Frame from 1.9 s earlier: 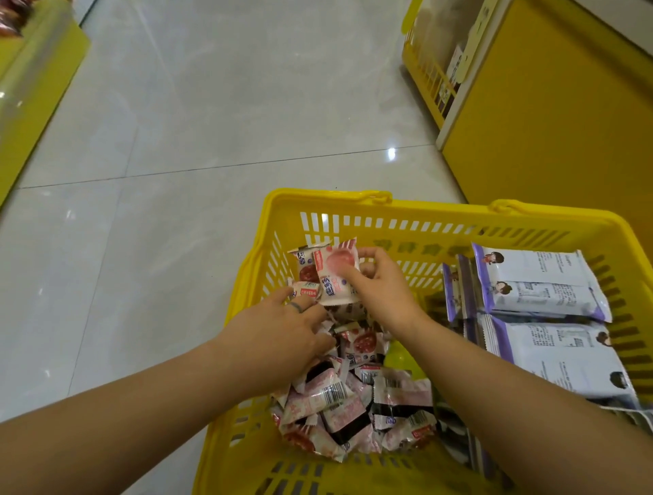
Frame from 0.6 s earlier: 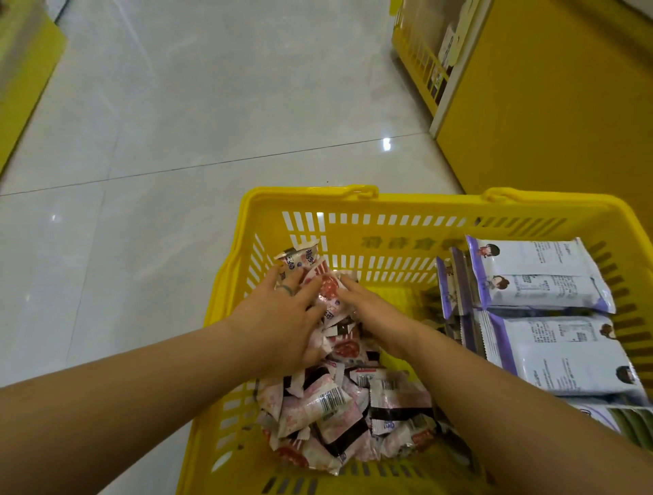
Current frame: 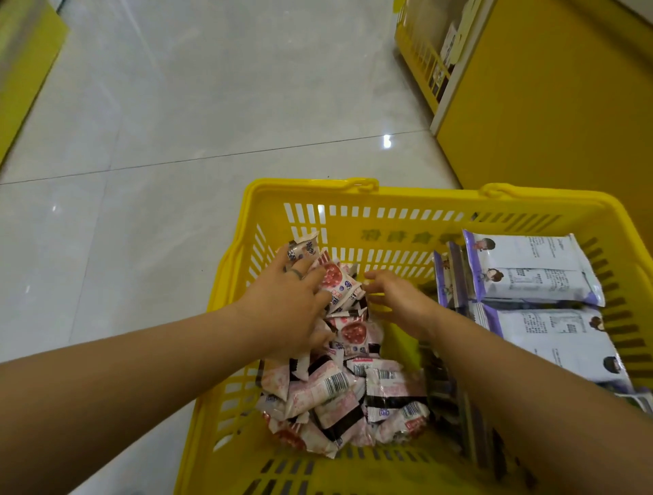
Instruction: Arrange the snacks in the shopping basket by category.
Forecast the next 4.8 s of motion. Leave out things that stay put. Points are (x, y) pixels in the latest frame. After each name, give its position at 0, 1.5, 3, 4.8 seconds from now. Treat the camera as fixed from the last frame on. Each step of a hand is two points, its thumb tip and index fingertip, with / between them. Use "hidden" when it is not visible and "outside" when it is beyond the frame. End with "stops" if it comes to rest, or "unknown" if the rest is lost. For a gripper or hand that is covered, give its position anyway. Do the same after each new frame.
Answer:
pile of small pink snack packets: (335, 362) (327, 368) (312, 367) (325, 360)
left hand: (340, 328)/(336, 283) (303, 267)/(313, 248) (300, 287)/(326, 247) (333, 388)/(344, 321)
right hand: (370, 285)/(356, 284) (369, 334)/(358, 293) (395, 411)/(387, 389) (375, 374)/(375, 367)

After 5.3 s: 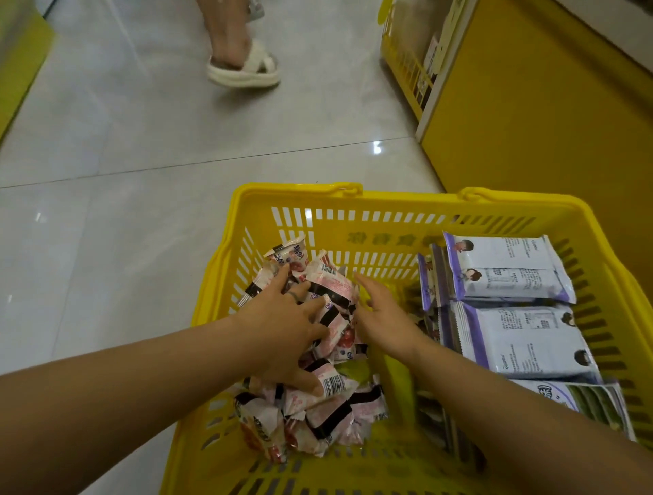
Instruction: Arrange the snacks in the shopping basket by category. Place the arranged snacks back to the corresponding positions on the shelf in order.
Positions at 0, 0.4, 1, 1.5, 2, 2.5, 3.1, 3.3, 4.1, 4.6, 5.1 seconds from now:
pile of small pink snack packets: (313, 362) (315, 363) (311, 375) (431, 467) stops
purple and white seaweed roll pack: (576, 405) (576, 405) (576, 405) (576, 405) (601, 421) (533, 264) (472, 229) (423, 194) (374, 213) (511, 77) hidden
purple and white seaweed roll pack: (527, 341) (527, 341) (527, 341) (527, 341) (527, 341) (527, 341) (565, 332) outside (428, 258) (539, 187) hidden
purple and white seaweed roll pack: (508, 267) (508, 267) (508, 267) (508, 267) (508, 267) (508, 267) (508, 267) (508, 267) (481, 261) (581, 280) hidden
left hand: (324, 380)/(337, 316) (314, 372)/(334, 307) (334, 325)/(344, 293) (499, 319)/(502, 288) (570, 326)/(548, 298) (528, 256)/(507, 245) (467, 228)/(456, 211) (425, 197)/(402, 178) (420, 249)/(402, 242) (539, 170)/(513, 121) unknown
right hand: (354, 301)/(351, 270) (345, 309)/(328, 273) (356, 306)/(355, 280) (537, 379)/(510, 336) (584, 421)/(618, 407) (606, 275)/(575, 285) (583, 369)/(565, 289) outside/(649, 243) (512, 298)/(496, 234) outside/(624, 261) unknown

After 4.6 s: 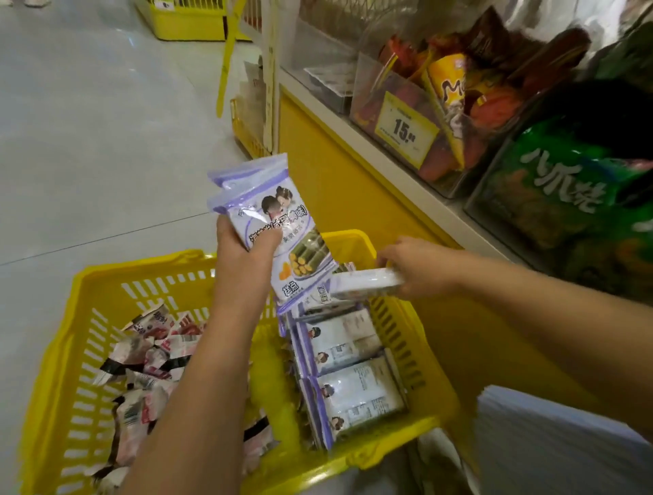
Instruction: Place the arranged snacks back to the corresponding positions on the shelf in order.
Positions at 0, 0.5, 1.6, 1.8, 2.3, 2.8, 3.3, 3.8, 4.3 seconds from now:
purple and white seaweed roll pack: (240, 182) outside hidden hidden hidden hidden hidden hidden hidden
purple and white seaweed roll pack: (281, 237) outside hidden hidden hidden hidden hidden hidden hidden
purple and white seaweed roll pack: (357, 284) outside hidden hidden hidden outside outside outside outside
left hand: (276, 228)/(260, 201) outside unknown
right hand: (386, 289)/(372, 266) outside unknown

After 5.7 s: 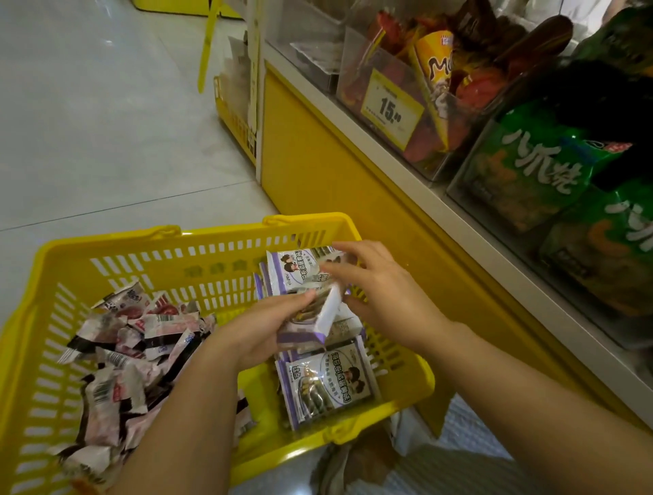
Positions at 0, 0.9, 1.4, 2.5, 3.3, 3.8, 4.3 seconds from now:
purple and white seaweed roll pack: (311, 314) (233, 251) (298, 259) (295, 279) (275, 260) hidden hidden
purple and white seaweed roll pack: hidden (332, 289) (356, 263) (306, 332) (291, 296) (391, 312) (609, 113)
purple and white seaweed roll pack: (329, 381) (329, 381) (329, 381) (329, 381) (338, 343) (497, 348) hidden
left hand: (318, 295)/(325, 304) (234, 248)/(227, 242) (304, 259)/(299, 249) (322, 307)/(307, 284) (304, 279)/(290, 255) (409, 245)/(373, 231) outside/(605, 75)
right hand: (341, 296)/(320, 260) (335, 311)/(337, 259) (347, 274)/(337, 272) (338, 271)/(335, 267) (374, 343)/(354, 328) (443, 273)/(451, 267) outside

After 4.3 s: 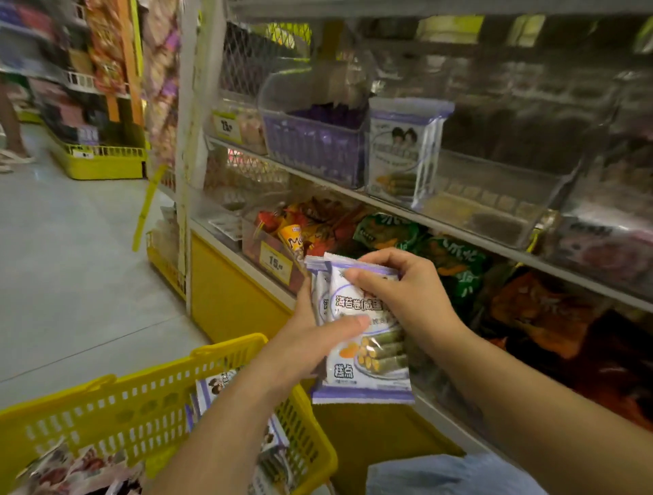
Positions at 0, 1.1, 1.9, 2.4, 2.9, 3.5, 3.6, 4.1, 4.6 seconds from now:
purple and white seaweed roll pack: (402, 153) (402, 153) (396, 167) (393, 173) (399, 172) (400, 166) stops
purple and white seaweed roll pack: (365, 332) (558, 35) (470, 139) (448, 140) hidden hidden hidden hidden hidden
left hand: (377, 319)/(333, 267) (535, 92)/(513, 54) (431, 96)/(435, 86) (424, 102)/(444, 111) (416, 77)/(433, 95) (396, 89)/(407, 90) (372, 117)/(382, 113) (240, 354)/(248, 342) (219, 409)/(199, 400)
right hand: (344, 272)/(353, 267) (526, 81)/outside (467, 141)/(467, 107) (518, 121)/(509, 109) (439, 112)/(439, 123) (439, 70)/(435, 65) (418, 91)/(412, 92) (275, 361)/(273, 362) (247, 456)/(251, 408)

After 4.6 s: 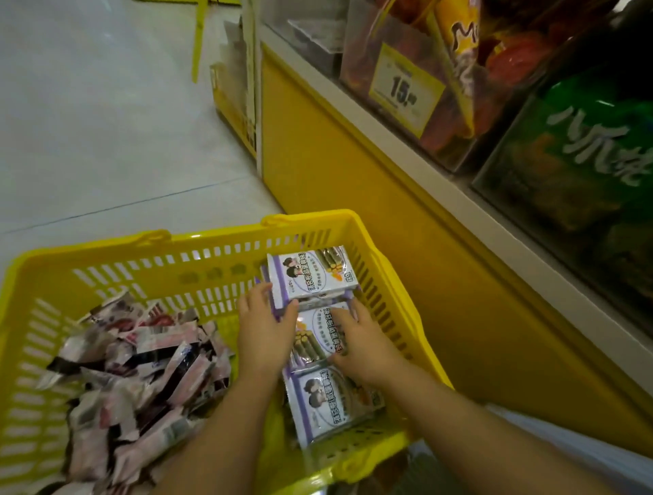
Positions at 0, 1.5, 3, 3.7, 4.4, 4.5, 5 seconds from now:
purple and white seaweed roll pack: (319, 335) (232, 296) (193, 255) hidden hidden hidden hidden
purple and white seaweed roll pack: (311, 274) (317, 249) (242, 261) (354, 188) hidden hidden hidden
purple and white seaweed roll pack: hidden (291, 293) (312, 273) (452, 204) hidden hidden hidden
left hand: (293, 297)/(269, 281) (230, 283)/(231, 280) (245, 262)/(215, 246) (368, 169)/(337, 127) unknown
right hand: (323, 355)/(329, 302) (297, 268)/(320, 225) (310, 276)/(318, 283) (466, 152)/(443, 157) unknown

